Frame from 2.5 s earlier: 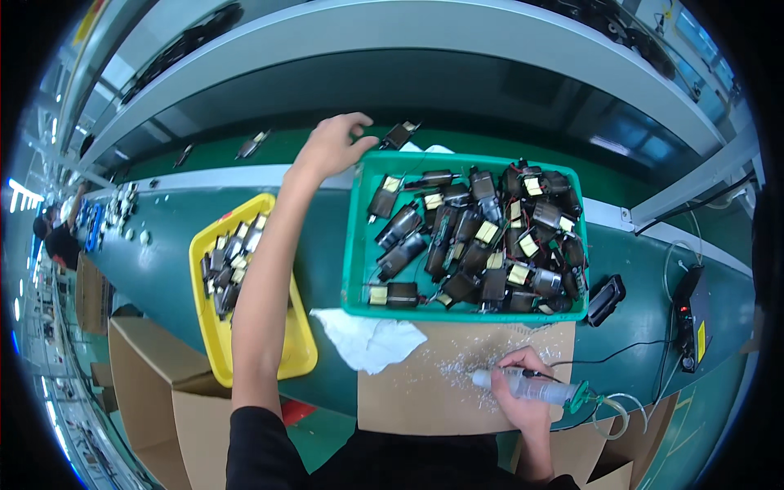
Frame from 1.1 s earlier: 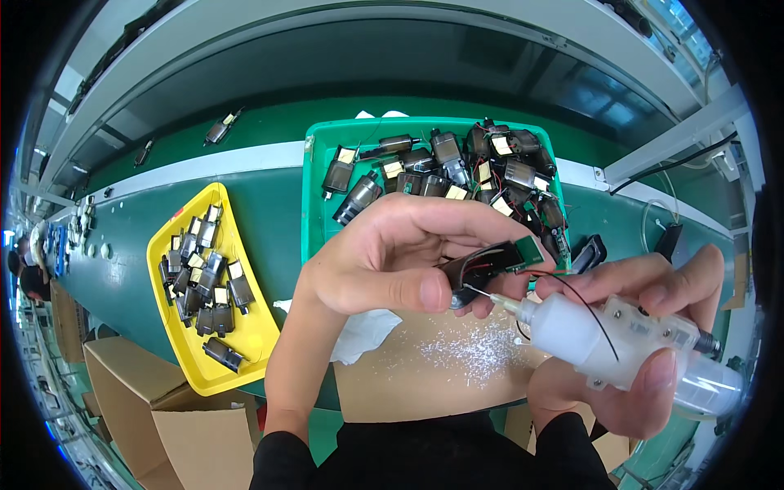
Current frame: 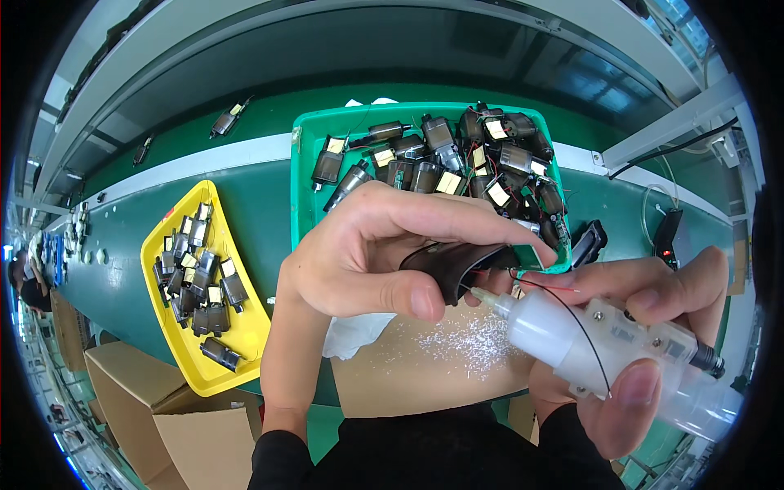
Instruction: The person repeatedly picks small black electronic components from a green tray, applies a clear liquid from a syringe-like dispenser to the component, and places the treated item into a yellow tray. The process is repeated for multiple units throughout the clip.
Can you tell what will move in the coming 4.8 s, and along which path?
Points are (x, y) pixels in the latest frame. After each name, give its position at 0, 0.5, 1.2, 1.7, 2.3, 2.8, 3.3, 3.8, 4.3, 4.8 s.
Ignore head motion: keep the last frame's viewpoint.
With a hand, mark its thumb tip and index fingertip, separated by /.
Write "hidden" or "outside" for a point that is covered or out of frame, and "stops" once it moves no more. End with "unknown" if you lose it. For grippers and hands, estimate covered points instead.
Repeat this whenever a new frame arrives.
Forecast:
clear syringe-like glue dispenser: (612, 358) (602, 380) (607, 374) (606, 373) (605, 379) (609, 376) (663, 345) (668, 328) (662, 342) (647, 353)
small black wired component: (453, 266) (453, 264) (446, 269) (445, 272) (438, 276) (439, 273) (216, 276) (223, 301) (232, 327) (232, 327)
small black wired component: (227, 120) (227, 120) (227, 120) (227, 120) (227, 120) (227, 120) (227, 120) (313, 94) (397, 157) (438, 217)
left hand: (428, 330)/(514, 235) (423, 327)/(513, 235) (413, 331)/(514, 238) (409, 342)/(511, 241) (411, 356)/(509, 242) (404, 348)/(510, 240) (246, 288)/(239, 227) (314, 103)/(307, 84) (356, 97)/(447, 110) (426, 110)/(511, 175)
right hand: (648, 375)/(652, 287) (598, 414)/(653, 321) (624, 406)/(654, 314) (631, 401)/(652, 303) (632, 415)/(655, 307) (630, 416)/(661, 303) (710, 354)/(706, 282) (732, 339)/(695, 258) (683, 333)/(688, 263) (689, 363)/(676, 289)

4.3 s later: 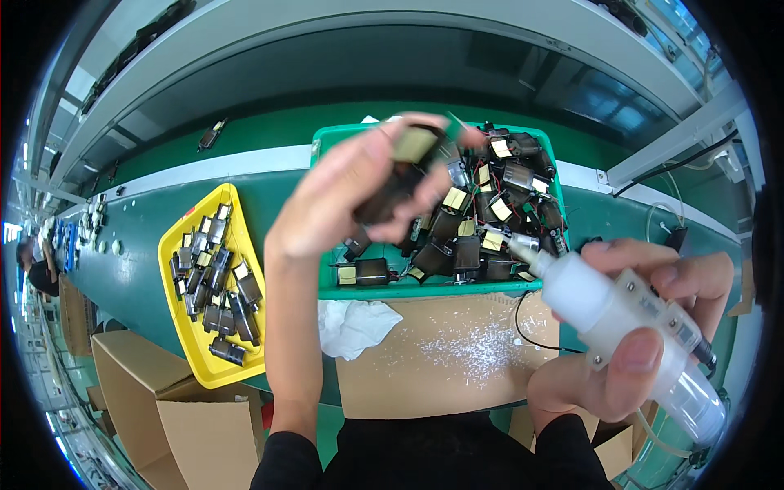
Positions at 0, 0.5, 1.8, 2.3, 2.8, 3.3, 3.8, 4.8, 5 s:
clear syringe-like glue dispenser: (631, 337) (613, 345) (602, 337) (593, 347) (588, 354) (590, 344) (591, 347) (618, 359) (640, 351)
small black wired component: (399, 174) (433, 227) (472, 252) (453, 257) (455, 255) (449, 257) (443, 261) (474, 245) (435, 198)
left hand: (366, 124)/(446, 133) (424, 135)/(502, 191) (435, 265)/(510, 220) (434, 290)/(504, 223) (425, 297)/(512, 218) (418, 288)/(502, 221) (411, 297)/(505, 224) (410, 278)/(477, 196) (361, 188)/(388, 131)
right hand: (644, 324)/(663, 267) (648, 350)/(647, 289) (622, 317)/(637, 276) (595, 341)/(634, 286) (566, 365)/(634, 296) (585, 350)/(632, 286) (590, 367)/(632, 290) (567, 363)/(614, 274) (561, 329)/(607, 268)

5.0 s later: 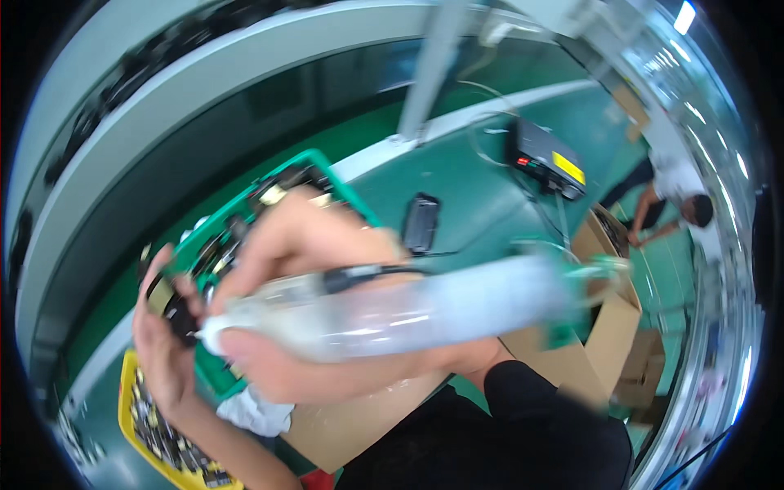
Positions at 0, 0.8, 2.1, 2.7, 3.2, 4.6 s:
clear syringe-like glue dispenser: (392, 312) (388, 361) (326, 361) (310, 377) (313, 397) (326, 401)
small black wired component: (127, 274) (127, 274) (180, 353) (182, 353) (195, 351) (200, 360)
left hand: (147, 324)/(164, 261) (124, 374)/(114, 366) (159, 378)/(226, 290) (168, 391)/(220, 292) (211, 423)/(213, 304) (201, 432)/(212, 334)
right hand: (241, 357)/(256, 287) (345, 382)/(345, 365) (251, 374)/(318, 267) (285, 411)/(264, 326) (273, 359)/(248, 331) (280, 358)/(264, 349)

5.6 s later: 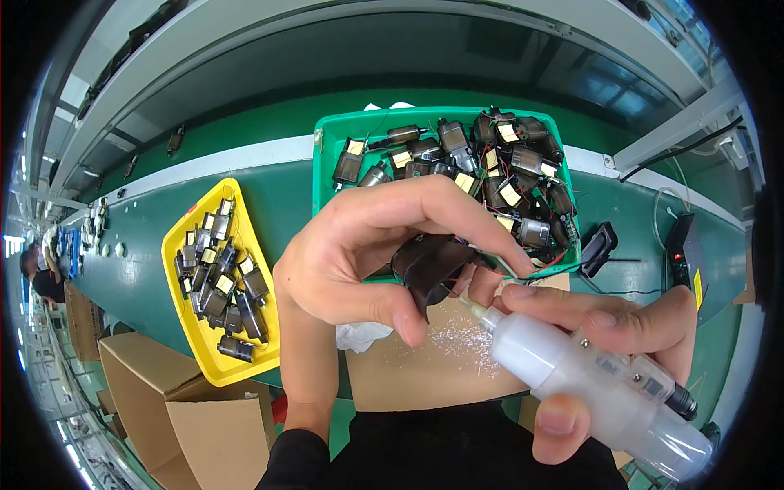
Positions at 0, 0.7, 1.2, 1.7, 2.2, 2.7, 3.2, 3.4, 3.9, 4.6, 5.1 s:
clear syringe-like glue dispenser: (597, 390) (642, 375) (642, 366) (655, 367) (652, 350) (635, 353) (615, 372) (608, 374) (607, 378) (604, 390) (604, 394)
small black wired component: (432, 266) (215, 262) (234, 272) stops
small black wired component: (374, 176) (374, 176) (369, 197) (348, 133) (471, 212) (489, 221) (477, 236) (476, 237) (467, 253) (447, 266) (443, 270)
left hand: (403, 393)/(479, 256) (234, 250)/(219, 212) (384, 189)/(376, 166) (319, 120)/(360, 98) (440, 186)/(523, 159) (458, 239)/(513, 162) (461, 289)/(501, 194) (462, 292)/(500, 195) (430, 329)/(513, 208) (428, 358)/(508, 246) (445, 361)/(499, 258)
right hand: (574, 393)/(602, 281) (639, 382)/(663, 276) (612, 349)/(639, 272) (632, 353)/(652, 274) (650, 341)/(656, 261) (603, 344)/(639, 263) (586, 312)/(570, 263) (567, 346)/(568, 278) (546, 370)/(560, 286) (541, 400)/(546, 307) (535, 414)/(561, 305)

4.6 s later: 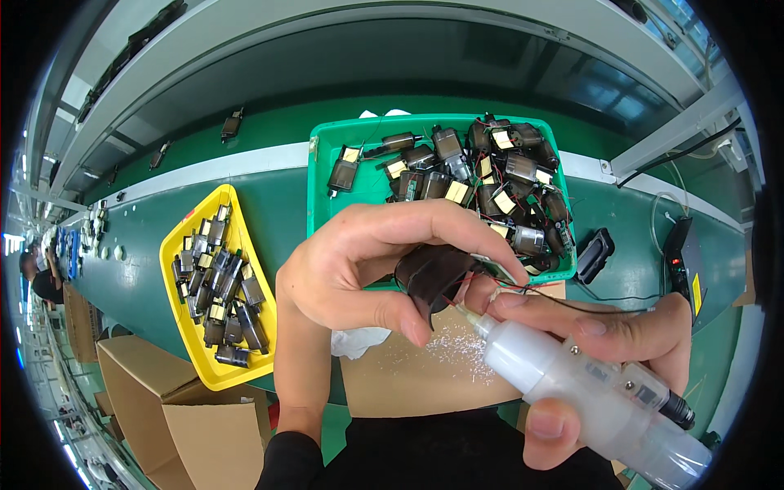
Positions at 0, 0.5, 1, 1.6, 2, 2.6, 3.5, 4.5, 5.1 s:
clear syringe-like glue dispenser: (594, 402) (594, 406) (594, 409) (606, 406) (648, 385) (648, 385) (588, 405) (579, 405) (575, 411)
small black wired component: (434, 277) (430, 281) (429, 283) (369, 247) (210, 271) hidden hidden hidden hidden
small black wired component: (357, 247) (357, 247) (357, 247) (357, 247) (357, 247) (343, 188) (435, 278) (424, 279) (416, 287)
left hand: (414, 368)/(496, 257) (429, 372)/(487, 269) (425, 373)/(487, 274) (400, 304)/(420, 201) (233, 254)/(223, 221) (343, 163)/(384, 132) (418, 338)/(485, 234) (415, 368)/(490, 252) (408, 374)/(478, 272)
right hand: (529, 411)/(535, 318) (523, 425)/(551, 316) (524, 420)/(556, 315) (572, 457)/(651, 316) (642, 385)/(669, 290) (623, 368)/(659, 287) (510, 406)/(581, 315) (522, 392)/(502, 329) (490, 427)/(566, 335)

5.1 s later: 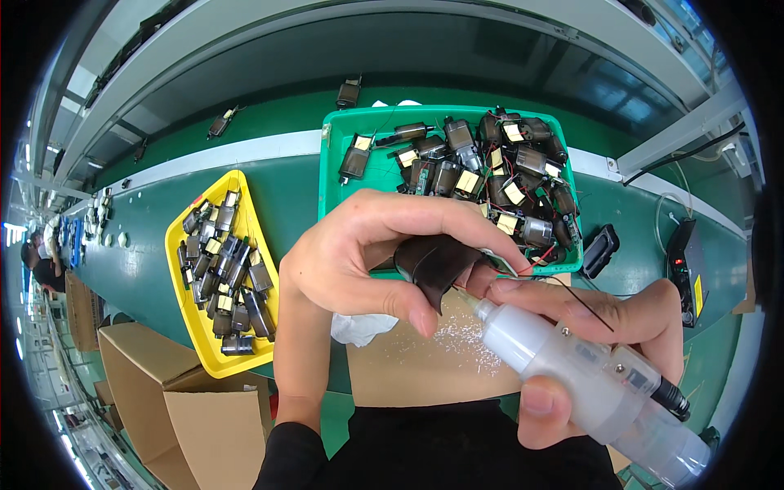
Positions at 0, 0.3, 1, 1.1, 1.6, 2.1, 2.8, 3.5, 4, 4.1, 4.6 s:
clear syringe-like glue dispenser: (590, 387) (588, 387) (603, 392) (621, 380) (669, 348) (672, 328) (608, 367) (581, 372) (576, 378) (575, 380) (568, 386)
small black wired component: (435, 266) (434, 265) (405, 251) (338, 228) hidden hidden hidden hidden hidden hidden hidden
small black wired component: (348, 93) (348, 93) (348, 93) (348, 93) (348, 93) (393, 56) (442, 244) (430, 260) (422, 265) (420, 266) (414, 271)
left hand: (431, 348)/(495, 251) (432, 348)/(494, 253) (429, 310)/(471, 211) (388, 247)/(406, 180) (303, 137)/(298, 118) (394, 77)/(388, 68) (411, 272)/(475, 204) (417, 319)/(472, 221) (403, 330)/(479, 239) (402, 332)/(478, 240) (400, 346)/(472, 247)
right hand: (509, 404)/(580, 314) (505, 401)/(575, 308) (580, 435)/(633, 305) (619, 411)/(655, 291) (667, 347)/(677, 258) (669, 308)/(672, 250) (558, 379)/(609, 278) (499, 374)/(563, 297) (496, 387)/(518, 297) (500, 389)/(507, 297) (500, 396)/(493, 307)

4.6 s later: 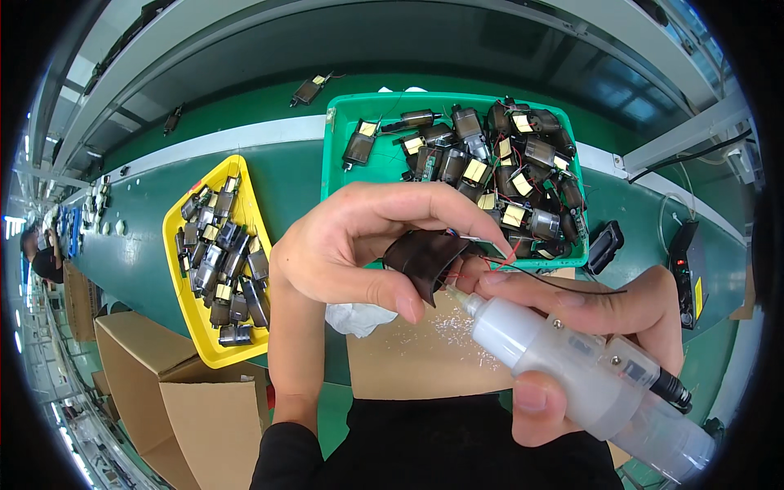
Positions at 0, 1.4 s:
clear syringe-like glue dispenser: (586, 382) (609, 392)
small black wired component: (424, 260) (392, 227)
left hand: (411, 339)/(488, 235) (390, 273)/(426, 188)
right hand: (515, 392)/(510, 299) (564, 428)/(634, 293)

